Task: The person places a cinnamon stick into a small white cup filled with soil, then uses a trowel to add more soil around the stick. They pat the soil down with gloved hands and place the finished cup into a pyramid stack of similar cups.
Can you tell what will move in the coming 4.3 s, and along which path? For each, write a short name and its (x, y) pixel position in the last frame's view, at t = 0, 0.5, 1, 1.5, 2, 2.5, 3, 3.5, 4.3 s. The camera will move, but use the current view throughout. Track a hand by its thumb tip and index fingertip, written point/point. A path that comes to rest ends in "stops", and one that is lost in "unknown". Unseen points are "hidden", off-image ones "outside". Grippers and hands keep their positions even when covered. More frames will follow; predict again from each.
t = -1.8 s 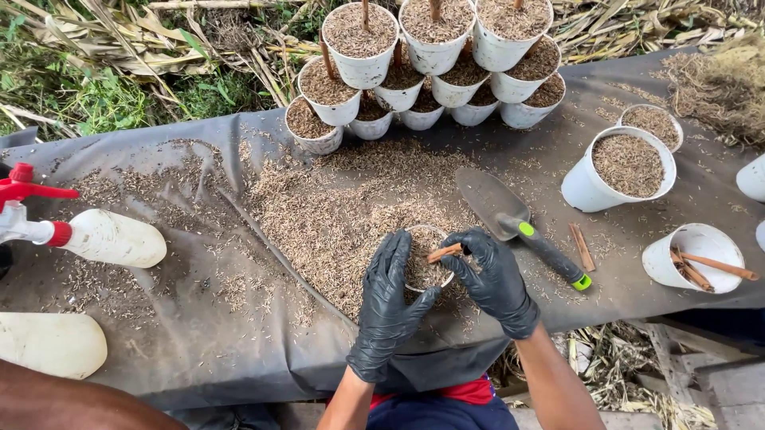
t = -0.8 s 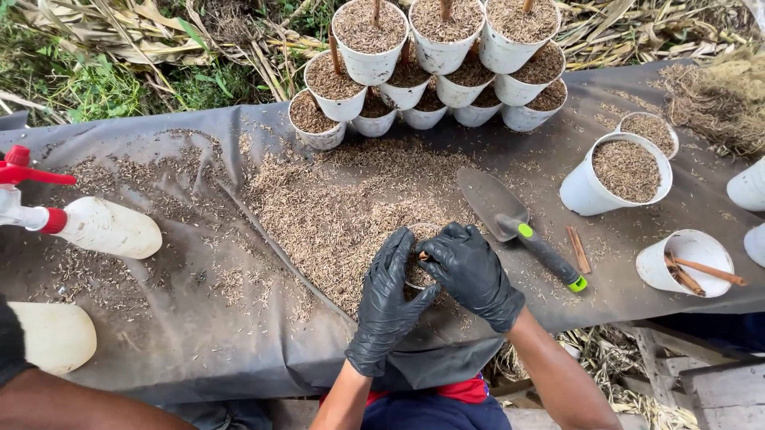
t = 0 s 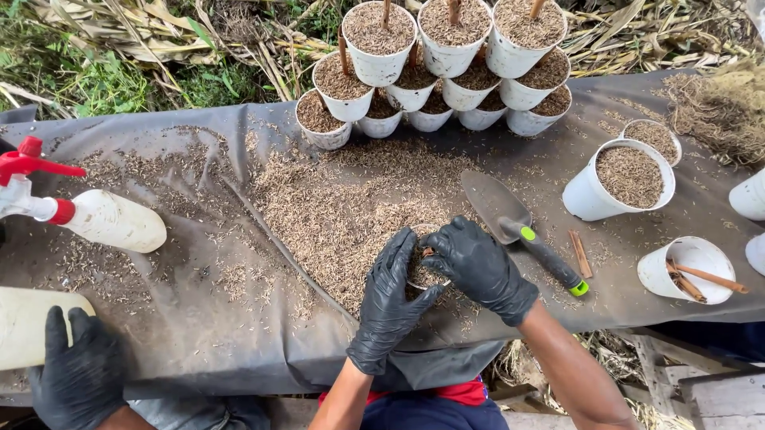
left hand: (444, 285)/(417, 234) (443, 280)/(414, 232) (444, 280)/(415, 232) (442, 283)/(411, 234) (420, 280)/(413, 249) (414, 272)/(414, 252) (418, 278)/(416, 253) (440, 278)/(431, 232) (431, 289)/(424, 242)
right hand: (419, 262)/(435, 249) (422, 246)/(426, 247) (430, 248)/(421, 247) (438, 245)/(430, 246) (447, 280)/(448, 249) (462, 287)/(461, 286) (440, 287)/(437, 268) (434, 284)/(434, 239) (437, 292)/(441, 248)

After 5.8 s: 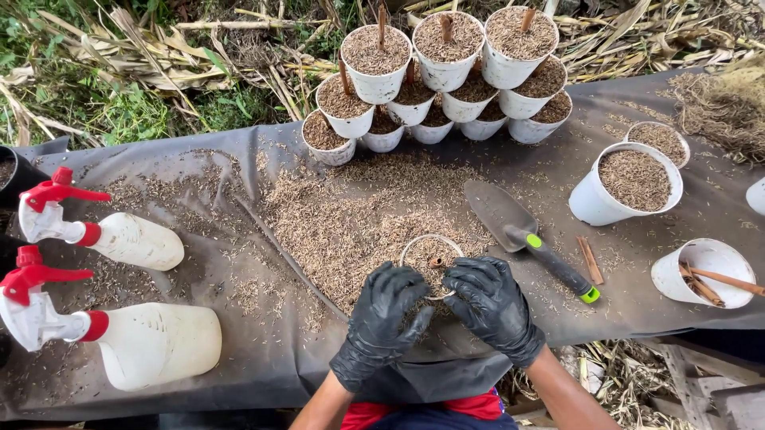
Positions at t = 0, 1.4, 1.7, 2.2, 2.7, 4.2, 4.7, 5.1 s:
left hand: (429, 306)/(425, 283) (442, 321)/(428, 256) (436, 292)/(417, 241) (439, 293)/(419, 241) (442, 292)/(418, 241) (441, 308)/(434, 246) (436, 319)/(431, 272) (434, 319)/(429, 273)
right hand: (449, 295)/(444, 282) (448, 296)/(443, 268) (449, 264)/(440, 260) (426, 253)/(438, 244) (429, 248)/(443, 248) (451, 306)/(446, 254) (439, 315)/(436, 278) (434, 312)/(431, 278)

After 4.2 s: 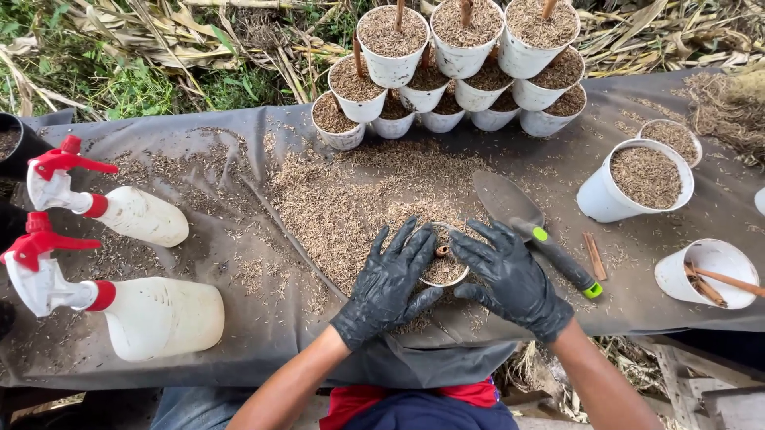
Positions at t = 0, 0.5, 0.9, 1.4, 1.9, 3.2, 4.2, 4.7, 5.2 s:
garden trowel with black and green handle: (537, 233) (537, 233) (537, 233) (537, 233) (537, 233) (537, 233) (535, 233) (541, 208) (476, 187)
left hand: (446, 298)/(442, 236) (441, 309)/(438, 262) (439, 309)/(436, 263) (439, 301)/(426, 248) (443, 297)/(430, 241) (440, 293)/(433, 243) (440, 297)/(423, 240) (394, 196)/(377, 170) (406, 162)/(383, 149)
right hand: (455, 297)/(453, 245) (444, 306)/(443, 268) (438, 302)/(437, 268) (442, 293)/(447, 258) (446, 295)/(448, 260) (467, 300)/(472, 269) (527, 260)/(541, 228) (541, 229)/(553, 216) (486, 202)/(492, 197)

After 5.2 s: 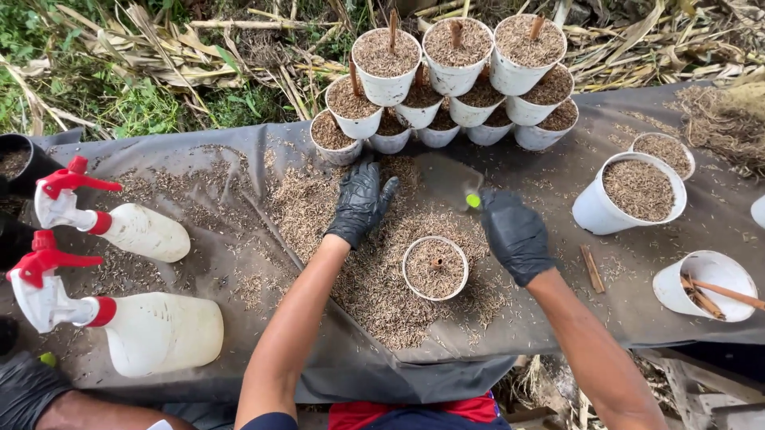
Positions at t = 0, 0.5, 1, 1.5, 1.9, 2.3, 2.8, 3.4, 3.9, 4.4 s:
garden trowel with black and green handle: (472, 199) (464, 188) (455, 190) (460, 197) (430, 212) (443, 210) (509, 216) (503, 251) (515, 256) (508, 260)
left hand: (403, 176)/(381, 164) (400, 167)/(385, 160) (389, 160)/(392, 164) (346, 181)/(355, 178) (386, 201)/(376, 187) (377, 224)/(370, 201) (414, 306)/(385, 254) (455, 300)/(409, 238) (460, 297)/(413, 234) (472, 297)/(419, 230)
right hand: (483, 215)/(489, 209) (474, 209)/(477, 192) (464, 208)/(466, 194) (476, 214)/(473, 195) (443, 224)/(446, 215) (456, 221)/(454, 204) (524, 228)/(520, 206) (521, 255)/(530, 243) (534, 266)/(546, 255) (520, 266)/(539, 263)

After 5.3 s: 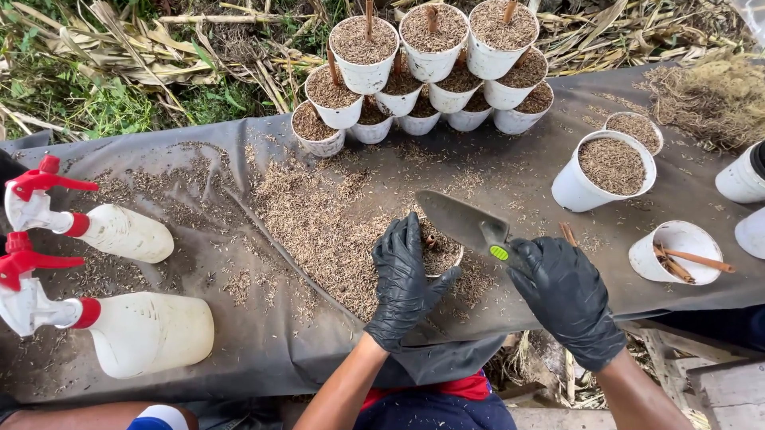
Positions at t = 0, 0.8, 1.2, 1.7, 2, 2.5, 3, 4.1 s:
cinnamon stick: (430, 241) (407, 199) (372, 170) (398, 162) (385, 165) (405, 216) (413, 217) (413, 217)
small white cup of soil: (432, 247) (408, 204) (377, 175) (402, 168) (391, 170) (412, 221) stops
garden trowel with black and green handle: (496, 250) (541, 244) (433, 262) (425, 264) (428, 263) (548, 230) (507, 208) (505, 202)
left hand: (463, 272)/(415, 213) (437, 222)/(387, 165) (408, 190)/(349, 130) (427, 191)/(381, 128) (419, 184)/(367, 131) (441, 242)/(392, 181) (427, 254)/(396, 191) (426, 248)/(395, 187)
right hand: (514, 275)/(524, 255) (542, 252)/(539, 222) (442, 272)/(454, 265) (425, 277)/(435, 266) (431, 277)/(428, 264) (563, 248)/(552, 220) (526, 223)/(514, 195) (521, 213)/(513, 193)

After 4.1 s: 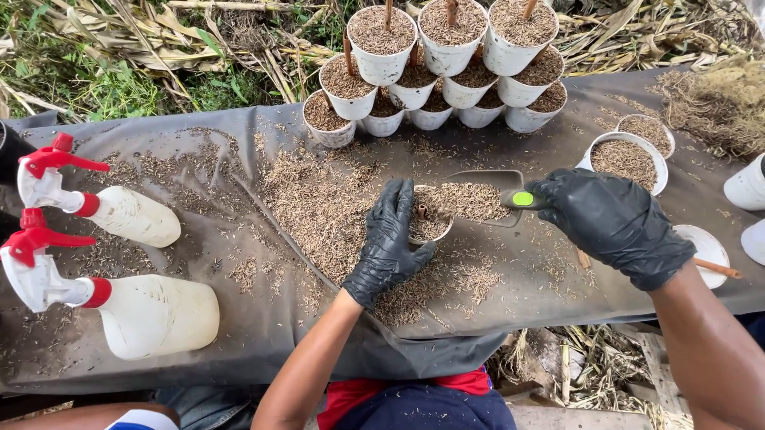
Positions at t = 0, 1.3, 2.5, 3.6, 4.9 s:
garden trowel with black and green handle: (519, 198) (516, 189) (516, 212) (513, 224) (515, 221)
left hand: (436, 242)/(407, 180) (445, 237)/(407, 172) (441, 234)/(414, 175) (435, 243)/(427, 179) (432, 250)/(423, 173)
right hand: (535, 210)/(527, 189) (550, 195)/(545, 182) (532, 211)/(573, 220) (512, 238)/(524, 223) (412, 247)/(429, 170)

